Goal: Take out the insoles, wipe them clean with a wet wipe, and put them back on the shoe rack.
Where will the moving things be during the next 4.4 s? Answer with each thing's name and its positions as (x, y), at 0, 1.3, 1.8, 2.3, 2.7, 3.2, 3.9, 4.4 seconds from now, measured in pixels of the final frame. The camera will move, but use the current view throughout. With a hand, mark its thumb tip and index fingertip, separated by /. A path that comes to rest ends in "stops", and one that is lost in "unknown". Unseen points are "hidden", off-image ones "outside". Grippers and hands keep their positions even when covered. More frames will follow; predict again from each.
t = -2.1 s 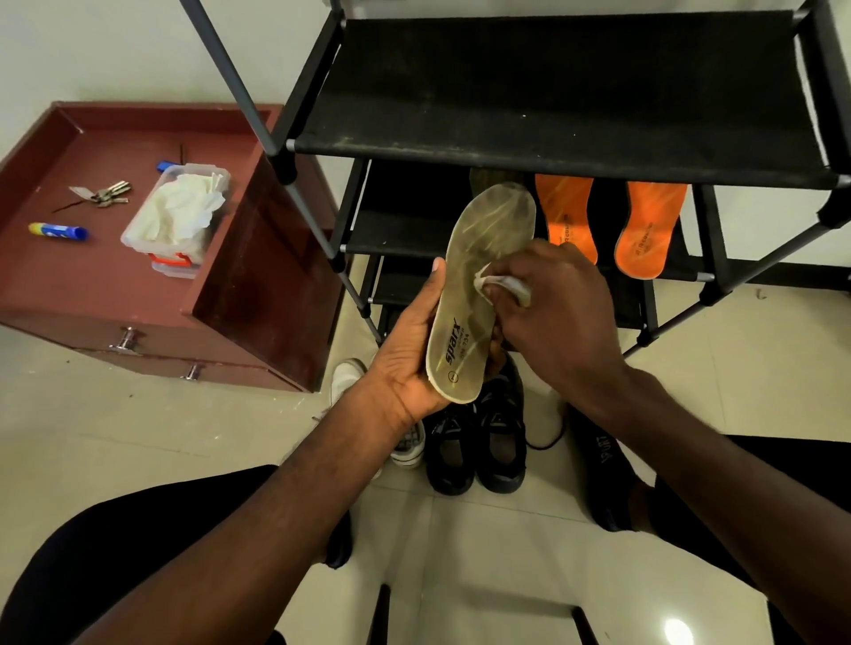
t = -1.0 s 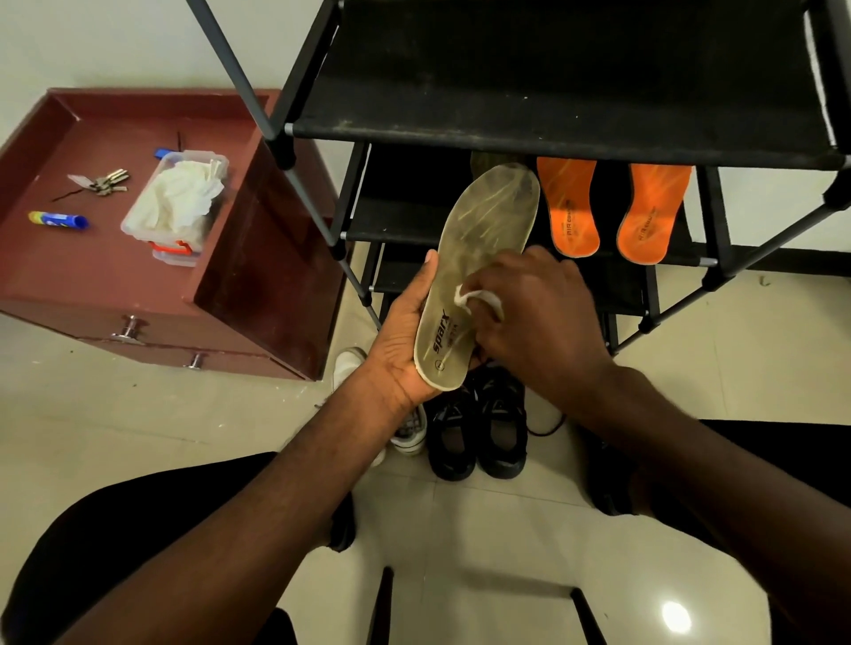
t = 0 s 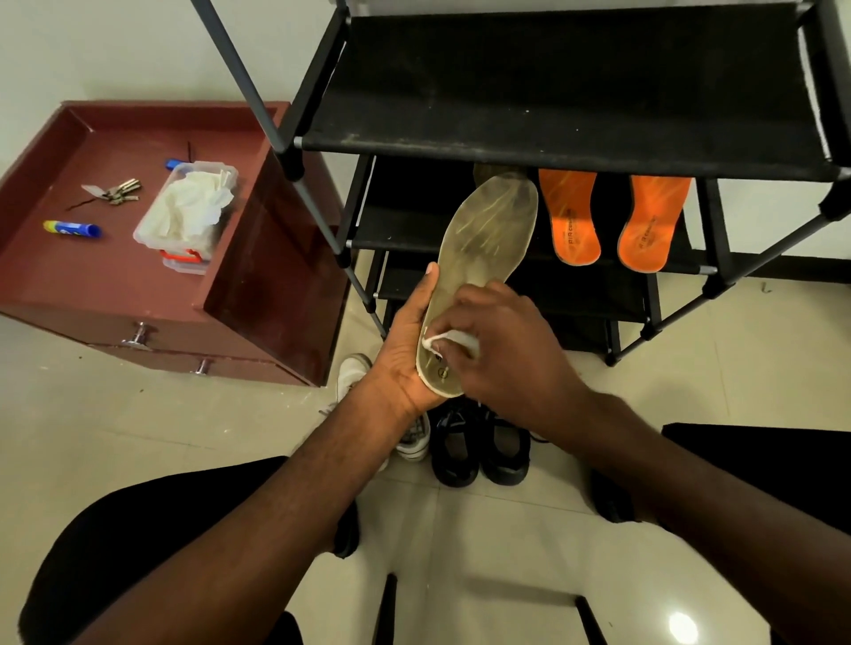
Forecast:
beige Sparx insole: (473, 279) (450, 266) (450, 268) (449, 265) (451, 265) (457, 269) (462, 272) (446, 265)
crumpled white wet wipe: (448, 342) (476, 316) (459, 345) (463, 336) (436, 356) (451, 338) (453, 335) (445, 366)
left hand: (449, 271)/(494, 287) (426, 251)/(479, 275) (428, 249)/(479, 275) (422, 248)/(477, 273) (434, 253)/(485, 276) (431, 253)/(485, 274) (437, 260)/(491, 279) (423, 251)/(479, 277)
right hand: (448, 340)/(439, 324) (468, 322)/(462, 313) (453, 342)/(439, 331) (450, 345)/(440, 331) (428, 357)/(418, 350) (443, 347)/(433, 340) (446, 340)/(437, 330) (449, 361)/(430, 352)

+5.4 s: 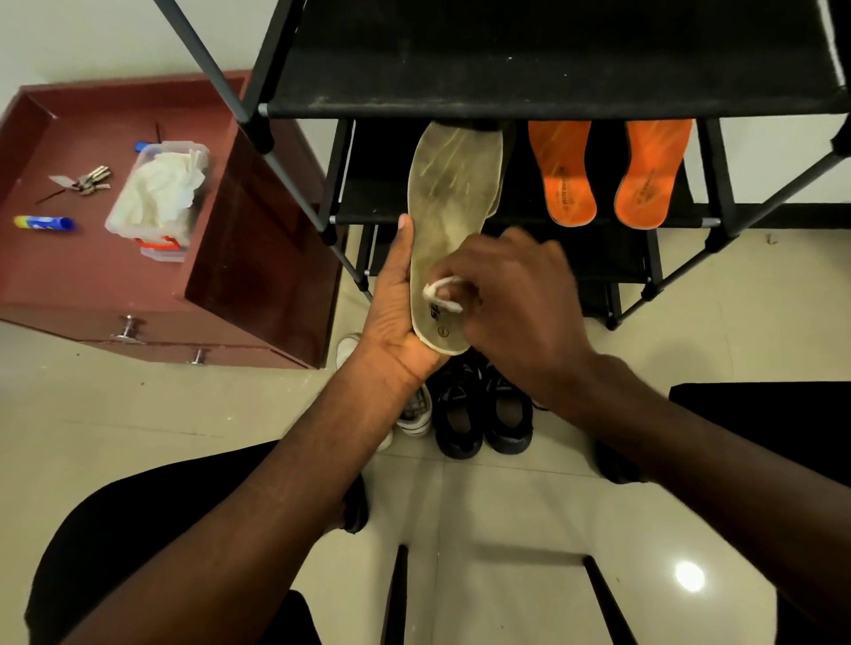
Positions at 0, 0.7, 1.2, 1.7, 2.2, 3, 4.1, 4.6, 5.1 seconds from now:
beige Sparx insole: (449, 234) (440, 238) (431, 237) (464, 250) (467, 276) (451, 280) (442, 287) (448, 286) (430, 277)
crumpled white wet wipe: (443, 293) (417, 327) (436, 334) (436, 320) (447, 322) (496, 267) (425, 337) (475, 274) (427, 354)
left hand: (418, 221)/(477, 231) (418, 225)/(468, 236) (404, 223)/(461, 236) (436, 241)/(493, 242) (440, 255)/(493, 268) (424, 251)/(479, 266) (411, 233)/(475, 248) (420, 234)/(483, 247) (401, 222)/(472, 243)
right hand: (454, 300)/(439, 287) (428, 330)/(406, 319) (445, 338)/(427, 324) (457, 328)/(428, 317) (461, 317)/(444, 298) (506, 233)/(481, 239) (448, 351)/(426, 334) (471, 297)/(462, 284) (446, 371)/(424, 359)

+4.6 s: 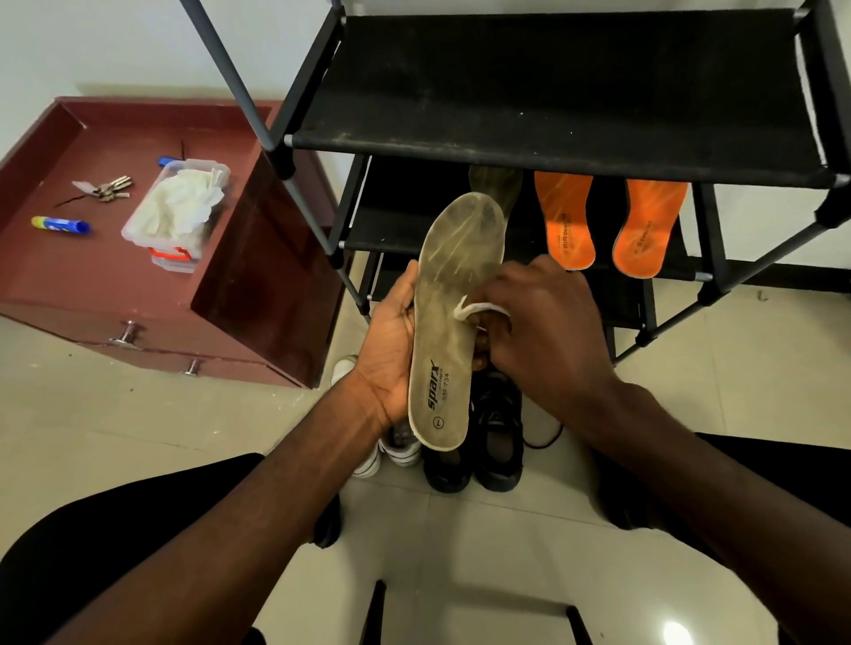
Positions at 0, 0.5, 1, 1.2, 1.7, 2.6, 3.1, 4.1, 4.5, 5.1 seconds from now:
beige Sparx insole: (449, 319) (432, 308) (403, 289) (400, 281) (410, 291) (408, 290) (416, 295) (456, 341) (457, 346) (460, 363)
crumpled white wet wipe: (476, 310) (424, 384) (428, 403) (431, 386) (439, 368) (437, 364) (456, 358) (474, 311) (494, 296) (484, 307)
left hand: (426, 267)/(485, 284) (409, 254)/(474, 279) (380, 241)/(444, 267) (373, 237)/(440, 261) (386, 245)/(447, 270) (376, 244)/(442, 265) (395, 249)/(454, 272) (425, 250)/(499, 280) (435, 251)/(502, 274) (451, 259)/(505, 286)
right hand: (471, 332)/(463, 318) (442, 402)/(421, 388) (431, 403)/(410, 401) (429, 381)/(416, 368) (446, 373)/(425, 360) (439, 374)/(421, 366) (454, 366)/(442, 351) (457, 309)/(454, 299) (481, 289)/(479, 278) (480, 310)/(467, 298)

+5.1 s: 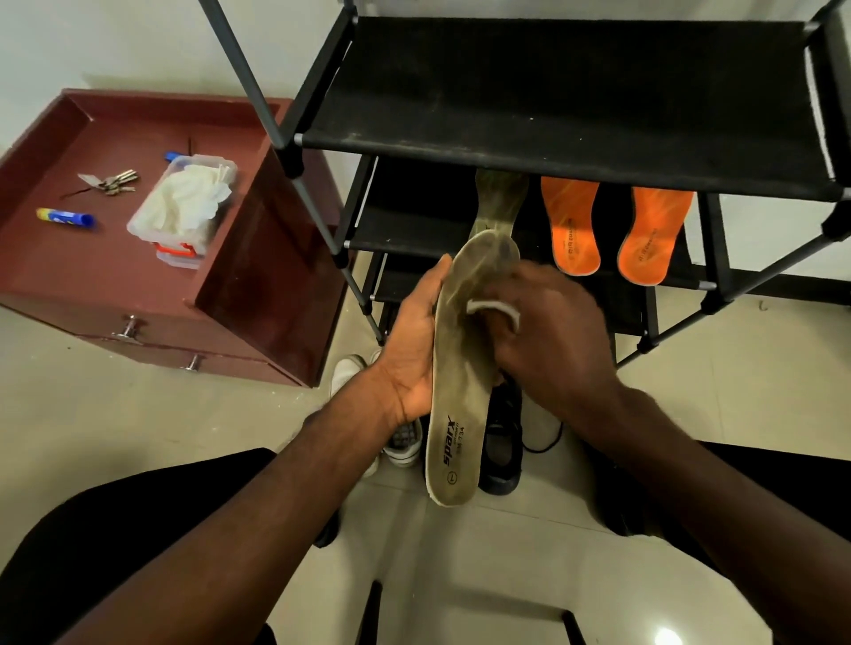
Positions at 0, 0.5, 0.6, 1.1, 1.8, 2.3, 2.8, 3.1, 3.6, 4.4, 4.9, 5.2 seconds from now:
beige Sparx insole: (465, 366) (467, 360) (467, 358) (461, 363) (464, 372) (471, 366) (457, 352) (455, 342) (461, 355) (464, 370) stops
crumpled white wet wipe: (491, 310) (452, 351) (486, 310) (451, 350) (460, 341) (468, 317) (459, 348) (470, 324) (500, 292) (471, 255) (460, 294) (463, 297)
left hand: (459, 262)/(511, 290) (454, 262)/(509, 292) (454, 265)/(509, 288) (447, 269)/(498, 299) (451, 277)/(504, 302) (450, 267)/(509, 294) (442, 273)/(483, 299) (431, 243)/(497, 269) (435, 250)/(493, 271) (449, 249)/(506, 270) (449, 254)/(512, 275) (448, 259)/(511, 279)
right hand: (487, 313)/(474, 301) (458, 351)/(446, 337) (482, 316)/(472, 303) (447, 353)/(435, 343) (454, 349)/(443, 345) (456, 334)/(443, 332) (444, 352)/(441, 342) (461, 316)/(457, 305) (515, 260)/(495, 258) (469, 273)/(466, 258) (463, 301)/(462, 291) (463, 309)/(464, 303)

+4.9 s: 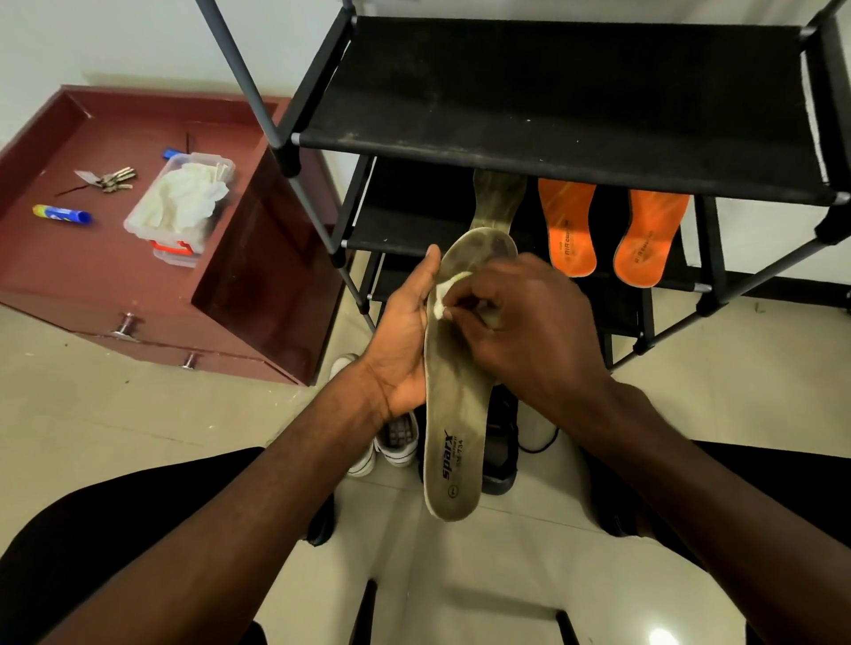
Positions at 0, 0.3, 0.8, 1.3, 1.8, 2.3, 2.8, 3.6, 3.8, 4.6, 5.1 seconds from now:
beige Sparx insole: (461, 371) (463, 375) (462, 378) (469, 388) (457, 373) (463, 374) (448, 362) (464, 372) (453, 367) (463, 369) (483, 383)
crumpled white wet wipe: (455, 295) (458, 298) (445, 312) (487, 277) (453, 317) (469, 290) (419, 358) (474, 284) (442, 326) (482, 282) (500, 258)
left hand: (445, 256)/(507, 277) (444, 260)/(506, 281) (445, 267)/(502, 285) (458, 279)/(514, 297) (446, 271)/(503, 290) (446, 268)/(502, 283) (427, 263)/(483, 275) (441, 270)/(500, 281) (429, 267)/(497, 278) (443, 263)/(497, 278) (469, 271)/(521, 287)
right hand: (458, 302)/(457, 292) (458, 310)/(459, 304) (457, 321)/(453, 311) (483, 289)/(480, 277) (464, 313)/(460, 302) (463, 306)/(460, 295) (421, 375)/(412, 368) (475, 292)/(471, 281) (452, 335)/(448, 327) (486, 284)/(482, 272) (504, 255)/(501, 246)

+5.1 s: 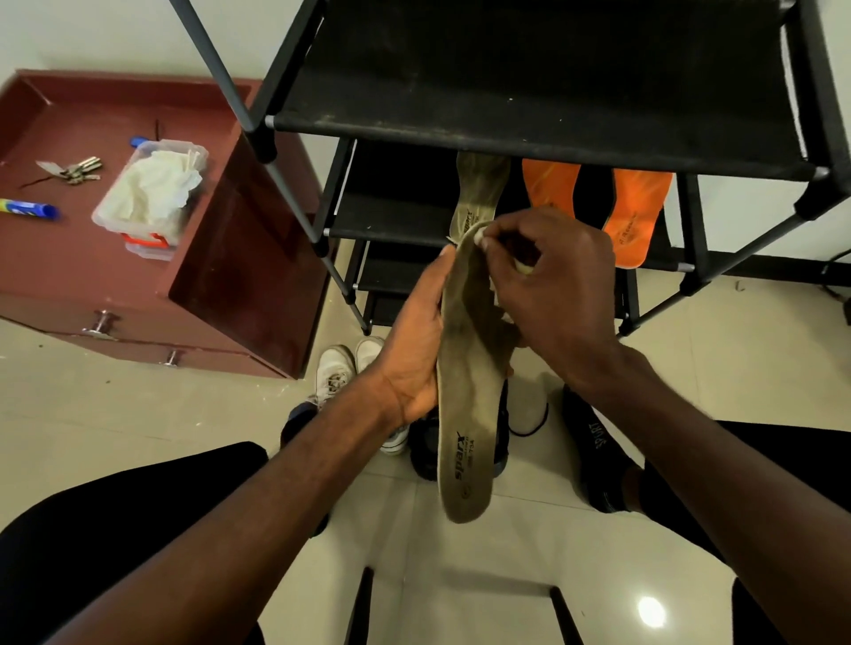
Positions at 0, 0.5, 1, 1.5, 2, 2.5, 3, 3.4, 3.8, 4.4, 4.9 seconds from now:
beige Sparx insole: (472, 368) (461, 375) (463, 365) (456, 366) (456, 365) (463, 370) (438, 350) (431, 342) (436, 342) (420, 337) (438, 345)
crumpled white wet wipe: (485, 241) (463, 263) (494, 246) (442, 280) (464, 270) (430, 289) (424, 323) (424, 325) (410, 323) (399, 361) (410, 318)
left hand: (454, 255)/(507, 270) (451, 257)/(510, 274) (453, 255)/(512, 275) (436, 253)/(492, 265) (433, 253)/(490, 267) (440, 255)/(492, 269) (412, 237)/(480, 252) (401, 231)/(476, 248) (396, 234)/(464, 249) (375, 243)/(443, 242) (401, 242)/(469, 254)
right hand: (489, 238)/(486, 228) (469, 265)/(467, 255) (502, 251)/(502, 239) (445, 306)/(441, 294) (466, 282)/(466, 270) (430, 310)/(427, 305) (428, 333)/(422, 325) (427, 332)/(424, 324) (408, 332)/(409, 327) (402, 372)/(399, 371) (410, 318)/(408, 313)

